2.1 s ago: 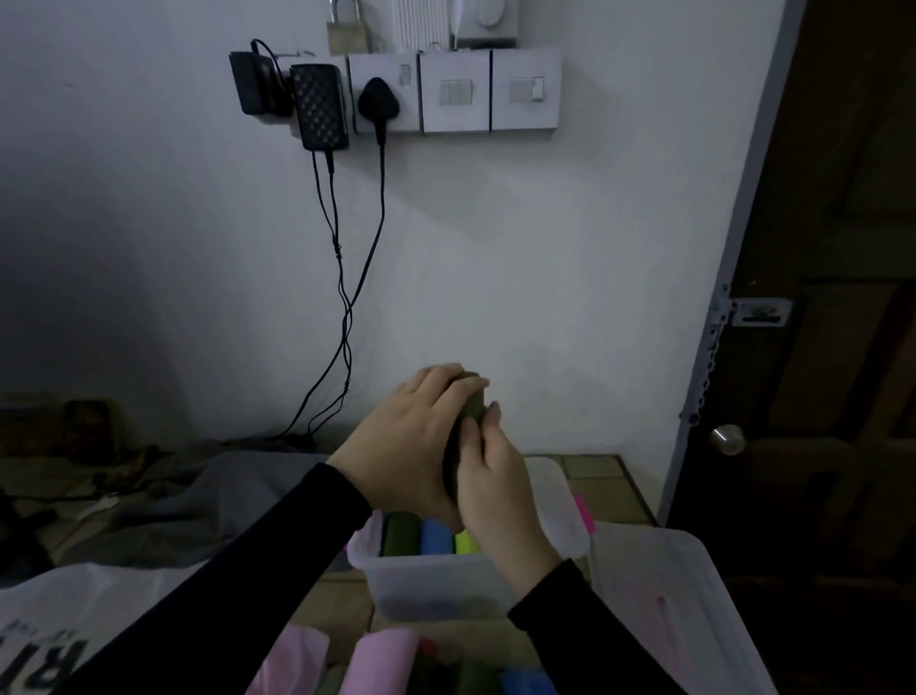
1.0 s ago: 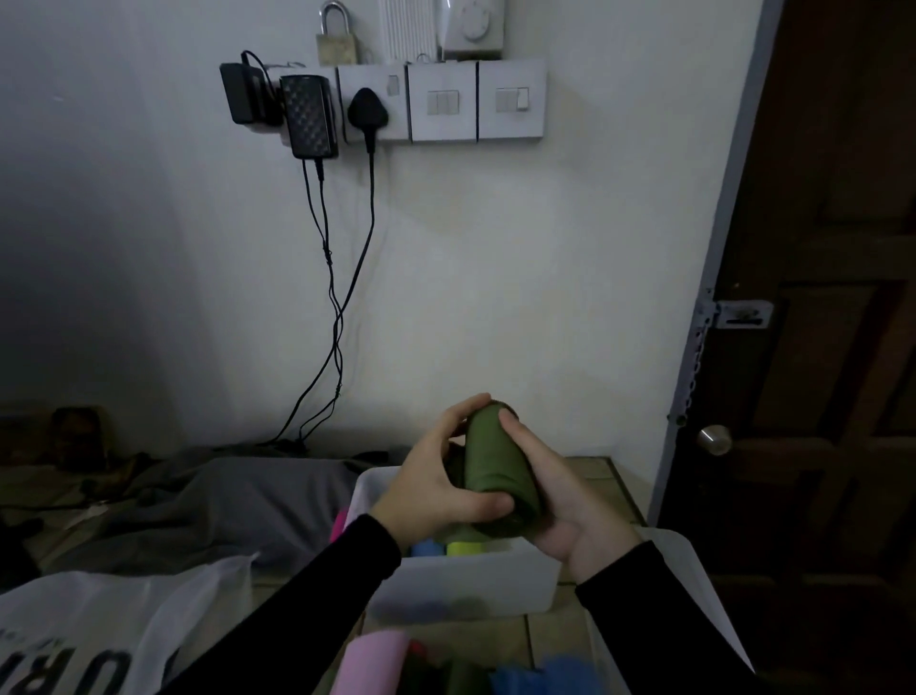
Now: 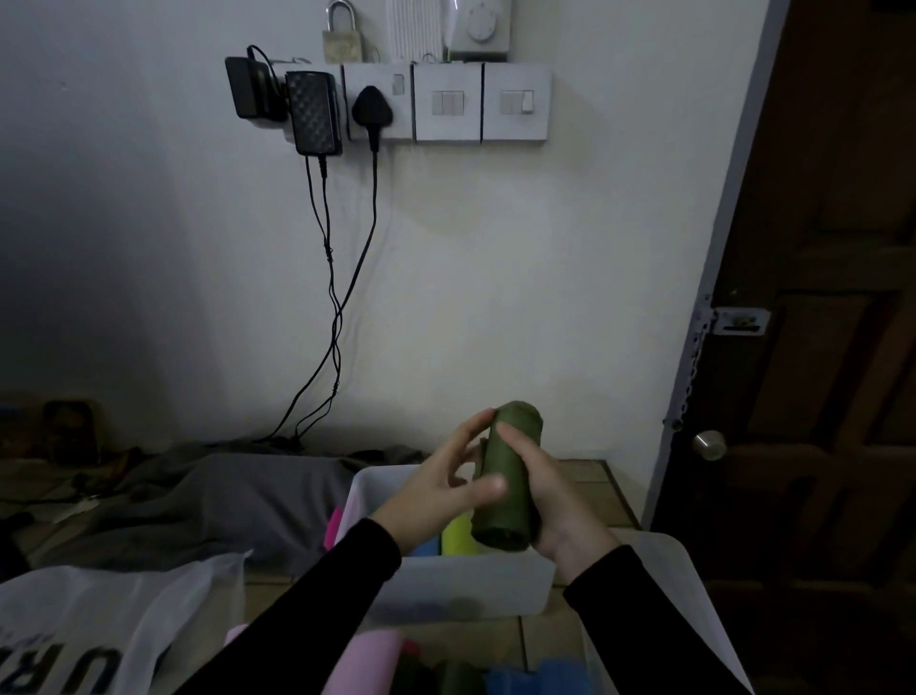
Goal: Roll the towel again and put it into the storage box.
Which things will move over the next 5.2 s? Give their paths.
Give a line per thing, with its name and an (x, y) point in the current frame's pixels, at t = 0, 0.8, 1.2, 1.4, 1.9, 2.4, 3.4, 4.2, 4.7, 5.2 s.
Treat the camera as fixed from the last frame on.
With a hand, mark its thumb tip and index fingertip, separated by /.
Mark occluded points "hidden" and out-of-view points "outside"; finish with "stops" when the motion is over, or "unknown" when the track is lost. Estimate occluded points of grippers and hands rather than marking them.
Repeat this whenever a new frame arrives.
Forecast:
dark green rolled towel: (508, 476) (485, 498) (521, 519) (521, 520) (521, 523) stops
blue rolled towel: (544, 679) (544, 679) (544, 679) (544, 679) (544, 679) (544, 679) (560, 584) (477, 480) (474, 478) (496, 484)
left hand: (520, 491)/(499, 416) (495, 483)/(478, 512) (528, 517)/(513, 515) unknown
right hand: (493, 423)/(474, 439) (529, 484)/(539, 471) (546, 489)/(534, 502) (549, 492)/(538, 506) (546, 493)/(535, 489) (563, 644)/(574, 675) (559, 511)/(516, 517) (510, 440)/(509, 413) (474, 426)/(442, 440) (473, 431)/(462, 463)

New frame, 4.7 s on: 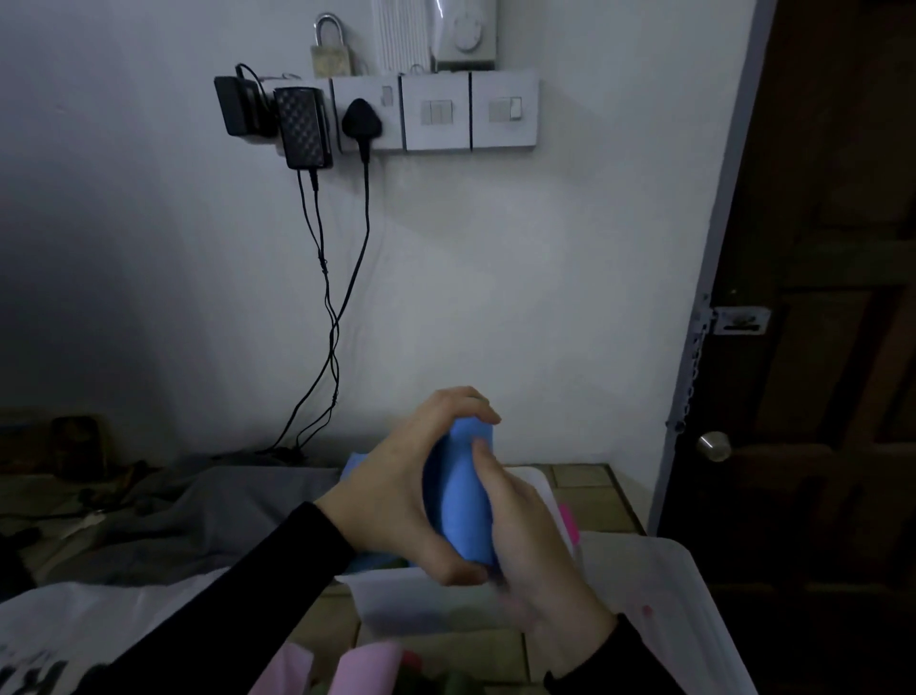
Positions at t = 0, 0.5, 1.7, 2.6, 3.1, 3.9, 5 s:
blue rolled towel: (462, 490) (488, 494) (517, 461) (494, 530) (500, 534) (497, 538) (462, 563)
dark green rolled towel: (452, 684) (452, 684) (452, 684) (452, 684) (452, 684) (452, 684) outside
left hand: (476, 566)/(499, 423) (509, 556)/(519, 411) (527, 460)/(515, 441) (505, 550)/(494, 538) (506, 558)/(490, 541) (496, 524)/(488, 526) outside/(481, 644)
right hand: (464, 437)/(433, 451) (466, 441)/(457, 473) (505, 426)/(507, 431) (534, 513)/(541, 478) (540, 518)/(551, 474) (540, 504)/(543, 474) (491, 652)/(462, 674)

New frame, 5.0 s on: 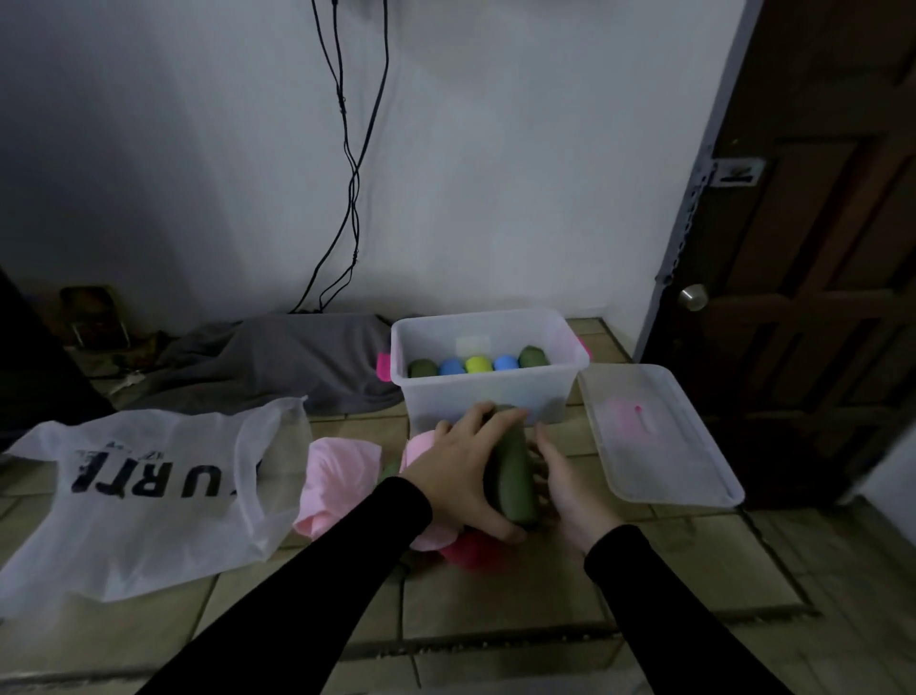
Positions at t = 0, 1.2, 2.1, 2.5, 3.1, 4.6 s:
dark green rolled towel: (512, 467) (505, 358) (548, 409) (554, 388) (545, 349) (543, 342)
left hand: (524, 536)/(530, 408) (522, 419)/(526, 311) (566, 447)/(551, 357) (577, 435)/(554, 327) (572, 369)/(528, 297) (545, 348)/(528, 354)
right hand: (534, 419)/(508, 442) (508, 322)/(500, 346) (520, 366)/(501, 389) (511, 357)/(509, 367) (528, 300)/(498, 328) (562, 352)/(566, 319)

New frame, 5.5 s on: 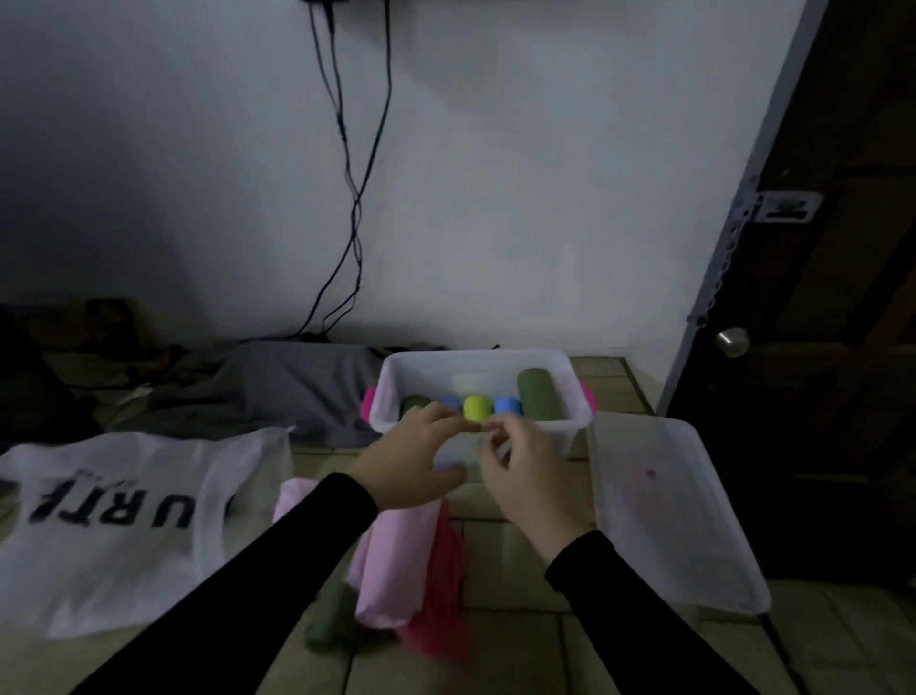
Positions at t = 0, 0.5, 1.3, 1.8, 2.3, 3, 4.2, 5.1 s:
light pink rolled towel: (396, 562) (397, 552) (436, 479) (427, 464) (419, 458) (474, 427) (503, 402) (453, 383)
left hand: (469, 471)/(479, 428) (399, 623)/(422, 480) (410, 558)/(419, 415) (385, 548)/(397, 428) (427, 524)/(457, 403) (500, 498)/(489, 355) (496, 389)/(511, 397) (433, 375)/(428, 373)
right hand: (485, 432)/(481, 429) (396, 519)/(408, 529) (467, 437)/(477, 467) (477, 420)/(497, 436) (420, 406)/(418, 423) (466, 371)/(458, 403) (499, 362)/(493, 375) (524, 383)/(522, 399)

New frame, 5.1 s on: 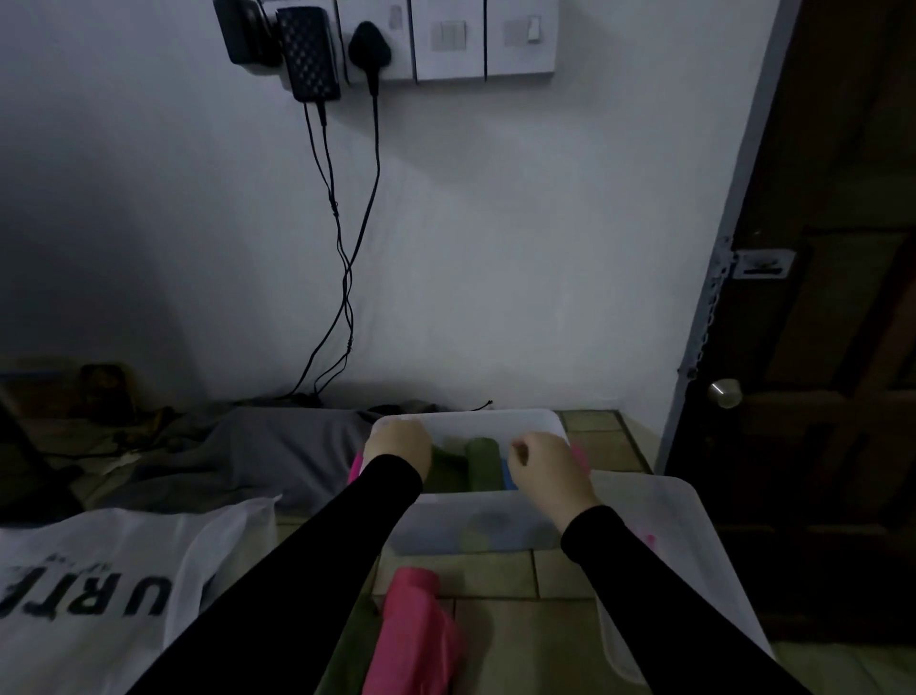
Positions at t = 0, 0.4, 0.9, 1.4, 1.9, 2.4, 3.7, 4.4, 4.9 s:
dark green rolled towel: (484, 464) (484, 464) (442, 463) (401, 462) (389, 453) (388, 448) (392, 461) stops
light pink rolled towel: (441, 450) (428, 440) (452, 448) (443, 453) (434, 457) (425, 461) stops
dark green rolled towel: (352, 648) (352, 648) (352, 648) (352, 648) (352, 648) (352, 648) (357, 631) (407, 530) (386, 520)
left hand: (421, 442)/(416, 439) (420, 442)/(413, 443) (445, 447)/(440, 432) (447, 450)/(438, 437) (429, 446)/(421, 436) (436, 469)/(420, 455) outside/(353, 556) (360, 646)/(353, 484) (382, 607)/(361, 473)
right hand: (513, 448)/(512, 465) (490, 467)/(493, 476) (476, 465)/(476, 469) (551, 451)/(552, 429) (532, 459)/(555, 421) (524, 473)/(555, 429) (312, 601)/(337, 605) (440, 484)/(439, 510) (378, 502)/(419, 450)

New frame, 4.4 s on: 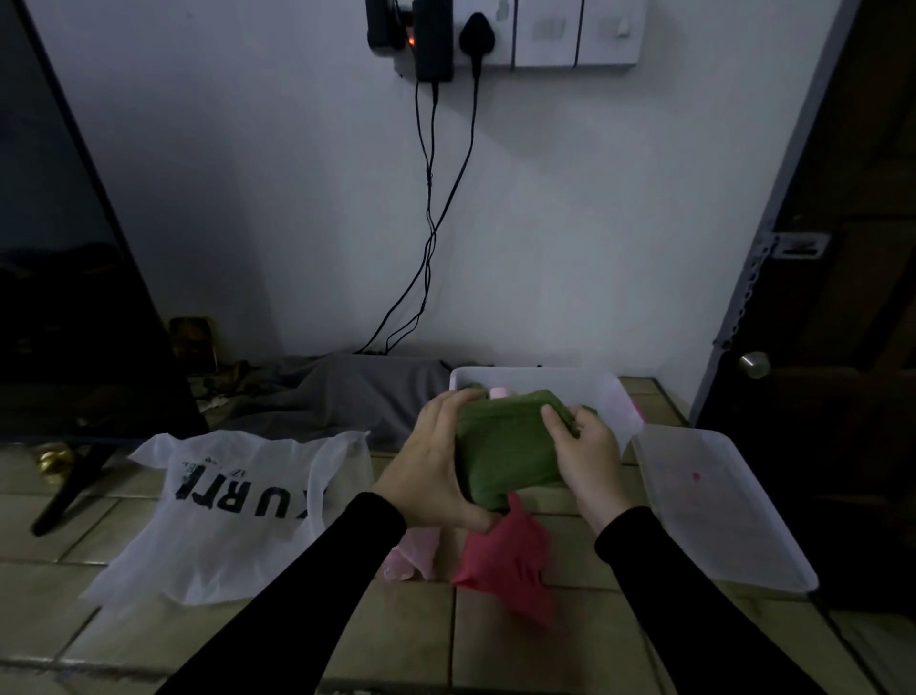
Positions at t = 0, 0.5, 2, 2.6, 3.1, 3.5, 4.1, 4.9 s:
dark green rolled towel: (508, 446) (493, 435) (544, 435) (551, 393) (568, 429) (565, 428) (561, 403) (561, 403)
loosely rolled light pink towel: (412, 553) (412, 553) (412, 553) (412, 553) (412, 553) (412, 553) (412, 553) (405, 533)
left hand: (497, 515)/(484, 395) (518, 483)/(483, 391) (571, 416)/(565, 393) (590, 364)/(577, 380) (608, 399)/(586, 403) (604, 414)/(581, 422) (555, 417)/(561, 415) (396, 577)/(422, 470)
right hand: (546, 403)/(544, 424) (518, 402)/(537, 370) (566, 386)/(558, 393) (622, 395)/(615, 394) (621, 396)/(620, 376) (621, 396)/(621, 376) (572, 398)/(570, 377) (401, 515)/(408, 524)

